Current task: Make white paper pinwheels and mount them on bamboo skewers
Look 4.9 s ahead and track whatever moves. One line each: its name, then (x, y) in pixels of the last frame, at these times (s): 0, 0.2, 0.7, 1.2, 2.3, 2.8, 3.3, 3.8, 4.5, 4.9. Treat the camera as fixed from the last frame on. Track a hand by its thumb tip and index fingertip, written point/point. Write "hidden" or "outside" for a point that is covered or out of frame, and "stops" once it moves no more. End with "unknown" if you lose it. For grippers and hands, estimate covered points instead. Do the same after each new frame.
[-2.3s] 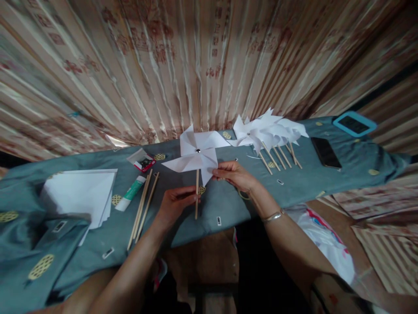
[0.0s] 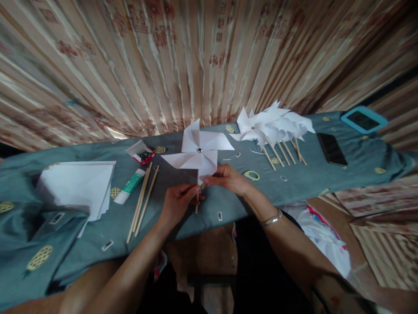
white paper pinwheel on bamboo skewer: (199, 153) (200, 153) (196, 151) (222, 171) (220, 167) (219, 165) (215, 162) (208, 157) (202, 153) (192, 148)
left hand: (205, 186)/(203, 189) (204, 186)/(203, 190) (198, 185)/(197, 192) (205, 199)/(203, 211) (205, 197)/(203, 204) (209, 203)/(205, 199) (207, 201)/(205, 196) (206, 196)/(203, 193) (201, 194)/(199, 190) (196, 190)/(194, 184)
right hand: (202, 185)/(202, 185) (200, 185)/(201, 186) (238, 152)/(229, 155) (244, 156)/(225, 147) (227, 160)/(221, 148) (226, 159)/(220, 144) (223, 155)/(222, 144) (217, 154)/(217, 150) (205, 159)/(204, 155) (202, 162)/(200, 164)

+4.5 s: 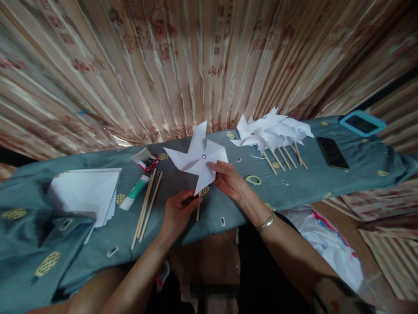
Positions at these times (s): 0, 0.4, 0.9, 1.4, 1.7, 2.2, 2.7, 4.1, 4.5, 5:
white paper pinwheel on bamboo skewer: (204, 159) (195, 154) (203, 158) (198, 154) (198, 154) (195, 152) (213, 162) (205, 158) (198, 154) (209, 159)
left hand: (204, 199)/(202, 195) (199, 195)/(197, 190) (203, 199)/(198, 194) (200, 196)/(195, 191) (201, 196)/(196, 190) (199, 194)/(196, 188) (206, 202)/(203, 195) (207, 199)/(201, 194) (201, 196)/(197, 188) (205, 202)/(203, 194)
right hand: (208, 164)/(206, 161) (205, 168)/(203, 170) (239, 141)/(236, 145) (229, 155)/(225, 158) (213, 174)/(211, 172) (220, 170)/(219, 175) (229, 155)/(229, 150) (218, 166)/(218, 164) (230, 158)/(226, 166) (231, 150)/(231, 146)

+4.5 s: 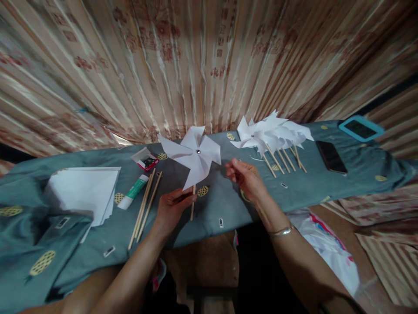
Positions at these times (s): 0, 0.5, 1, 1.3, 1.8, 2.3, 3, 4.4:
white paper pinwheel on bamboo skewer: (198, 154) (208, 160) (204, 158) (203, 157) (203, 156) (203, 157) (210, 171) (218, 206)
left hand: (200, 197)/(196, 189) (204, 204)/(202, 195) (204, 200)/(200, 193) (203, 199)/(199, 192) (204, 199)/(200, 191) (204, 198)/(200, 191) (215, 214)/(210, 208) (226, 252)/(226, 246)
right hand: (230, 159)/(226, 167) (231, 152)/(231, 148) (227, 160)/(227, 154) (225, 164)/(223, 158) (221, 170)/(218, 165) (213, 176)/(211, 175) (233, 166)/(230, 166) (220, 203)/(229, 202)

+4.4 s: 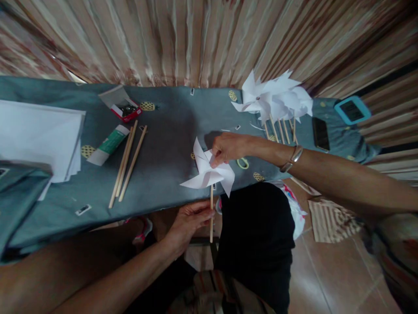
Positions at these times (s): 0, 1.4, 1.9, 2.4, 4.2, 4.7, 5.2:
left hand: (219, 211)/(217, 206) (220, 199)/(222, 203) stops

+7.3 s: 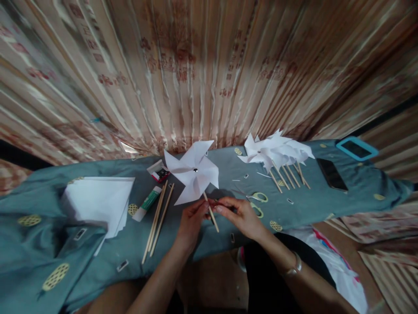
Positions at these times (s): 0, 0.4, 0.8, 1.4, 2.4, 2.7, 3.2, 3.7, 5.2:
white paper pinwheel on bamboo skewer: (195, 172) (212, 175) (211, 175) (209, 174) (204, 163) (202, 165) (216, 171) (212, 171) (220, 172)
left hand: (213, 201)/(214, 205) (222, 208)/(222, 213) (221, 208)/(221, 211) (219, 207)/(222, 210) (210, 204)/(210, 198) (212, 206)/(211, 200) (221, 212)/(219, 207) (219, 211)/(219, 205) (221, 214)/(218, 210)
right hand: (216, 208)/(213, 209) (233, 174)/(228, 173) (229, 182)/(228, 181) (221, 193)/(219, 198) (204, 221)/(209, 225) (216, 204)/(215, 202) (234, 179)/(233, 177) (229, 185)/(227, 184) (232, 193)/(228, 178)

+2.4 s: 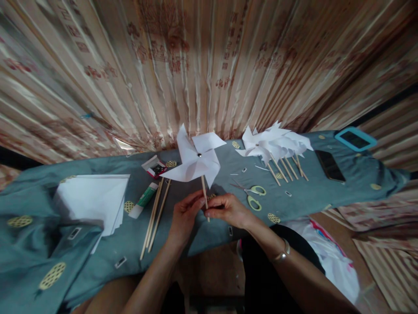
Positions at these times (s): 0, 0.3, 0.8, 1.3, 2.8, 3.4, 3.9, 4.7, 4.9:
white paper pinwheel on bamboo skewer: (199, 158) (198, 159) (212, 165) (207, 166) (216, 166) (227, 173) (198, 159) (212, 149) (245, 129)
left hand: (207, 199)/(206, 193) (208, 201)/(208, 195) (218, 206)/(216, 201) (215, 205)/(216, 199) (218, 209)/(215, 205) (222, 217)/(223, 212) (210, 201)/(206, 195) (213, 201)/(208, 192) (215, 207)/(210, 198)
right hand: (201, 216)/(206, 220) (212, 199)/(212, 197) (231, 173)/(229, 171) (225, 179)/(223, 178) (228, 187)/(225, 173) (253, 155)/(255, 150) (219, 195)/(219, 198) (218, 196)/(222, 200) (247, 175)/(249, 178)

